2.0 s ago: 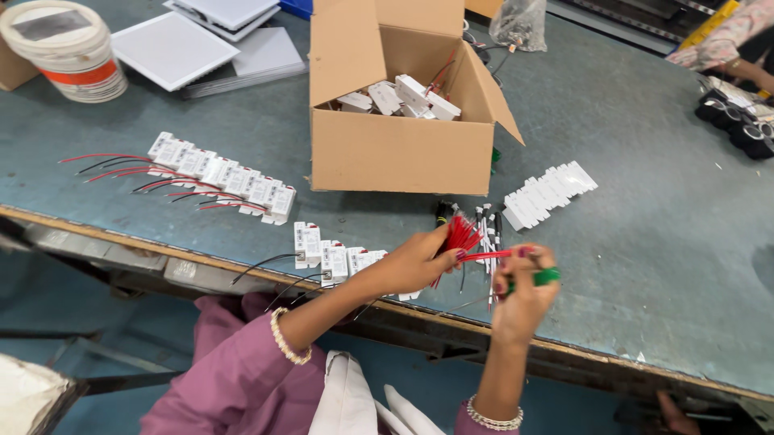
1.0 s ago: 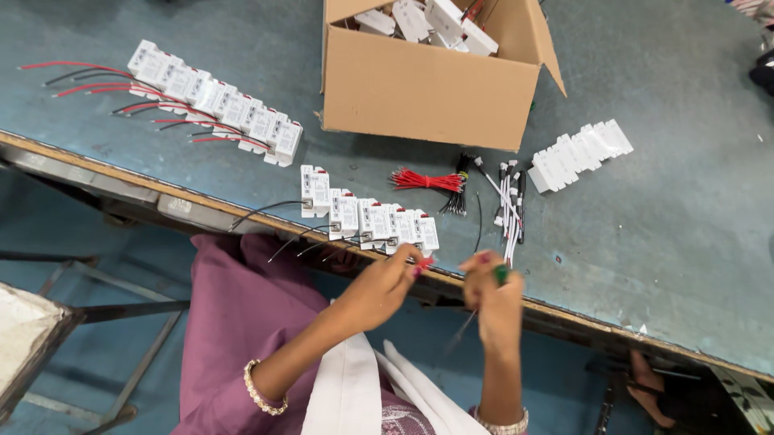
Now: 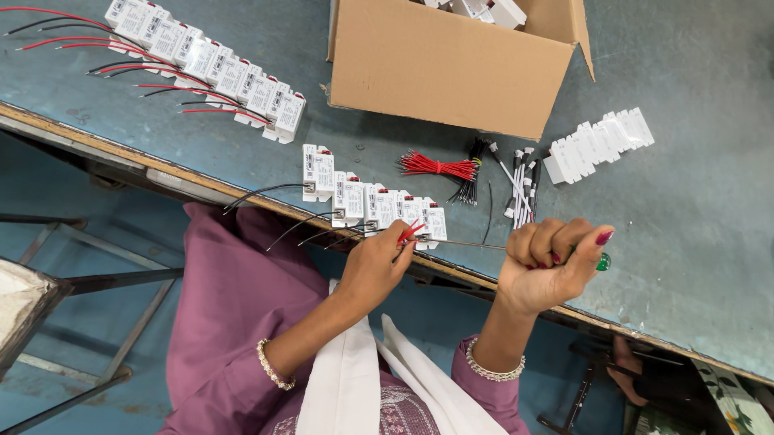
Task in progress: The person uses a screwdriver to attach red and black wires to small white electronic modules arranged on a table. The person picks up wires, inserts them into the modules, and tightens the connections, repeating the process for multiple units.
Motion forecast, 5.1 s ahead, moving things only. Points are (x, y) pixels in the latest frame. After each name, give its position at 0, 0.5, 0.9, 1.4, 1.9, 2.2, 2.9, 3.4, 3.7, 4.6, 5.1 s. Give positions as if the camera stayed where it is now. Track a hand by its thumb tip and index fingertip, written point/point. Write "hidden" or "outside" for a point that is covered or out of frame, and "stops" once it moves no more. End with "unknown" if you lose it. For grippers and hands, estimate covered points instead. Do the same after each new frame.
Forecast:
green-handled screwdriver: (518, 250) (515, 249) (513, 249) (512, 247) (500, 246) (477, 239) (477, 236) (476, 239) (472, 247) (431, 230) (424, 228)
small bunch of loose red wires: (410, 233) (412, 233) (418, 234) (429, 234) (388, 217) (383, 224) (398, 225) (400, 230) (351, 212) (353, 228) (358, 226)
left hand: (413, 244)/(404, 236) (413, 244)/(407, 237) (416, 245)/(408, 241) (420, 244)/(416, 240) (384, 228)/(383, 219) (387, 233)/(379, 226) (396, 234)/(385, 236) (399, 236)/(391, 234) (354, 219)/(355, 221) (356, 232)/(349, 226) (353, 232)/(350, 227)

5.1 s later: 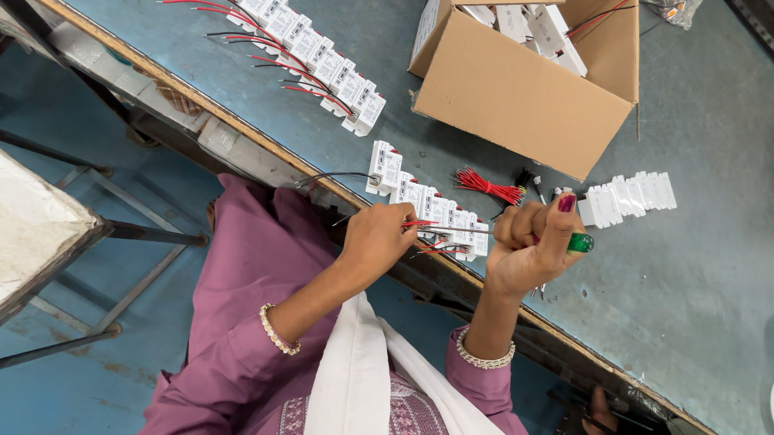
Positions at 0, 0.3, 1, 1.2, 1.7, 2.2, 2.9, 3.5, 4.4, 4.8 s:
green-handled screwdriver: (505, 234) (506, 235) (509, 238) (503, 236) (470, 219) (465, 216) (461, 214) (454, 213) (436, 179) (430, 177)
small bunch of loose red wires: (417, 224) (420, 225) (414, 219) (384, 193) (374, 208) (374, 208) (375, 209) (382, 205) (349, 181) (348, 179)
left hand: (412, 228)/(409, 223) (414, 229)/(410, 226) (411, 221)/(408, 222) (382, 198)/(383, 197) (379, 210)/(374, 207) (380, 210)/(375, 208) (378, 209)/(374, 207) (382, 209)/(375, 208) (360, 184)/(358, 180) (360, 184)/(358, 178)
right hand: (571, 206)/(549, 240) (574, 208)/(549, 242) (585, 209)/(559, 248) (585, 209)/(555, 246) (542, 183)/(516, 225) (534, 179)/(511, 222) (524, 180)/(509, 220) (517, 175)/(500, 221) (501, 131)/(486, 177) (490, 126)/(478, 173)

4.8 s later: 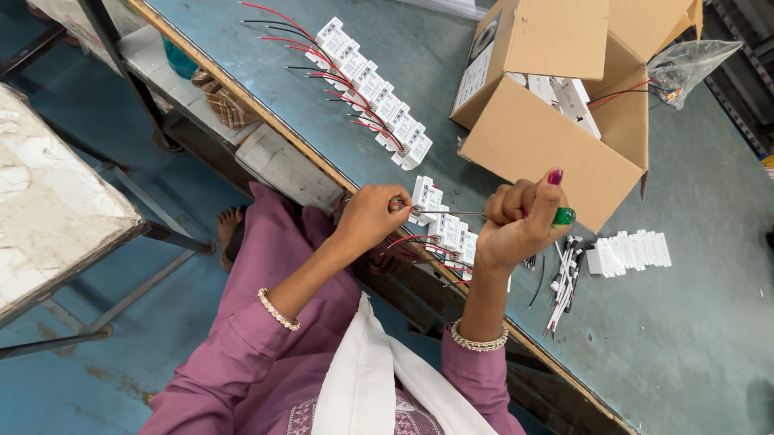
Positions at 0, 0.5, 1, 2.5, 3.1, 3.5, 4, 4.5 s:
green-handled screwdriver: (495, 214) (491, 211) (501, 216) (515, 320) (509, 302) (499, 297) (432, 228) (425, 221)
row of white modules with wires: (451, 234) (451, 234) (451, 234) (471, 238) (472, 229) (462, 230) (403, 167) (398, 117)
left hand: (409, 210)/(406, 205) (410, 211)/(407, 206) (407, 206)/(403, 202) (443, 207)/(430, 197) (449, 218)/(431, 205) (436, 220)/(414, 197) (374, 166)/(346, 138) (313, 92)/(281, 20)
right hand: (559, 178)/(538, 215) (550, 169)/(532, 209) (567, 185)/(544, 213) (509, 272)/(511, 273) (500, 265)/(505, 271) (480, 264)/(494, 273) (421, 197)/(438, 208) (436, 166)/(434, 164)

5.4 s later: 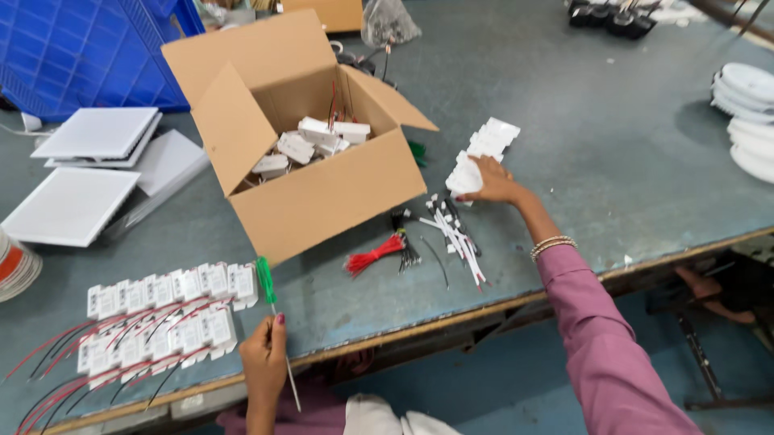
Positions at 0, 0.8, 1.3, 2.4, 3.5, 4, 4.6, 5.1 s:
green-handled screwdriver: (278, 329) (274, 323) (277, 322) (264, 322) (266, 311) (268, 308) stops
group of white modules: (468, 175) (460, 181) (478, 179) (310, 306) (316, 299) stops
left hand: (277, 319)/(277, 338) (276, 313)/(273, 335) (278, 311)/(275, 332) (264, 314)/(269, 305) (267, 306)/(273, 303) (272, 307)/(280, 307) (269, 299)/(277, 298) (270, 300)/(277, 302)
right hand: (454, 197)/(467, 150) (449, 206)/(453, 163) (500, 169)/(476, 159) (356, 288)/(351, 311) (470, 167)/(479, 147) (477, 160)/(499, 115) (469, 168)/(491, 125) (471, 152)/(499, 131)

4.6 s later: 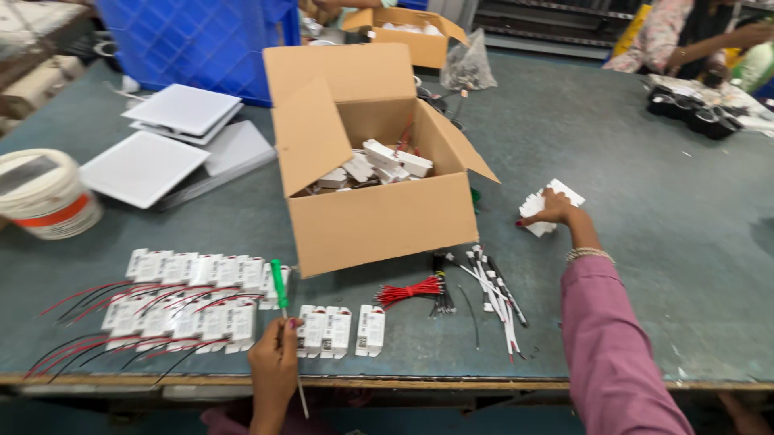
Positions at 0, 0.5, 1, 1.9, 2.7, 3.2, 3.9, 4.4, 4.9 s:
group of white modules: (543, 209) (531, 224) (394, 352) (376, 342) (359, 346) (369, 343) (359, 343) stops
single white module: (567, 193) (567, 193) (567, 193) (567, 193) (567, 193) (567, 193) (551, 198) (547, 189) (550, 187)
right hand: (512, 228)/(539, 189) (518, 213)/(549, 197) (482, 307)/(440, 305) (448, 307)/(433, 330) (429, 325)/(447, 318) (458, 314)/(462, 309) (540, 202)/(557, 184) (541, 192)/(555, 176) (544, 191)/(560, 174)

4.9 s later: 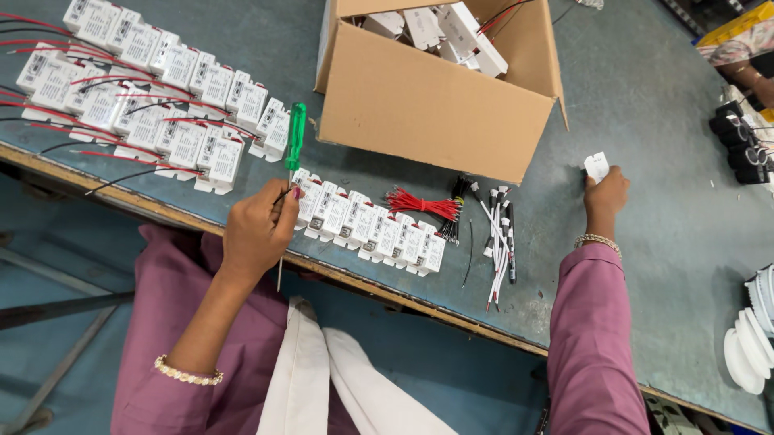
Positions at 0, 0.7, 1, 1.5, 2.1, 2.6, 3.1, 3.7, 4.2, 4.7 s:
green-handled screwdriver: (289, 193) (288, 197) (284, 199) (269, 198) (344, 258) (381, 286) (495, 315) (542, 321) (520, 318) (519, 313)
single white module: (596, 168) (502, 280) (462, 265) (429, 277) stops
short black wire: (470, 251) (470, 251) (470, 251) (470, 251) (464, 280) (393, 341) (384, 314) (417, 307) (417, 310) (411, 304)
left hand: (295, 191)/(292, 196) (293, 193)/(291, 197) (291, 193)/(288, 201) (272, 187)/(269, 181) (343, 249)/(354, 267) (384, 286)/(386, 306) (379, 300)/(401, 279) (404, 284)/(399, 276) (411, 290)/(406, 284) (411, 284)/(409, 276)
right hand: (585, 169)/(613, 160) (513, 264)/(504, 255) (466, 245)/(468, 241) (443, 258)/(447, 257) (465, 257)/(463, 258) (408, 305)/(398, 296) (480, 271)/(481, 254) (570, 316)/(532, 299) (648, 340)/(567, 352) (646, 330)/(569, 348)

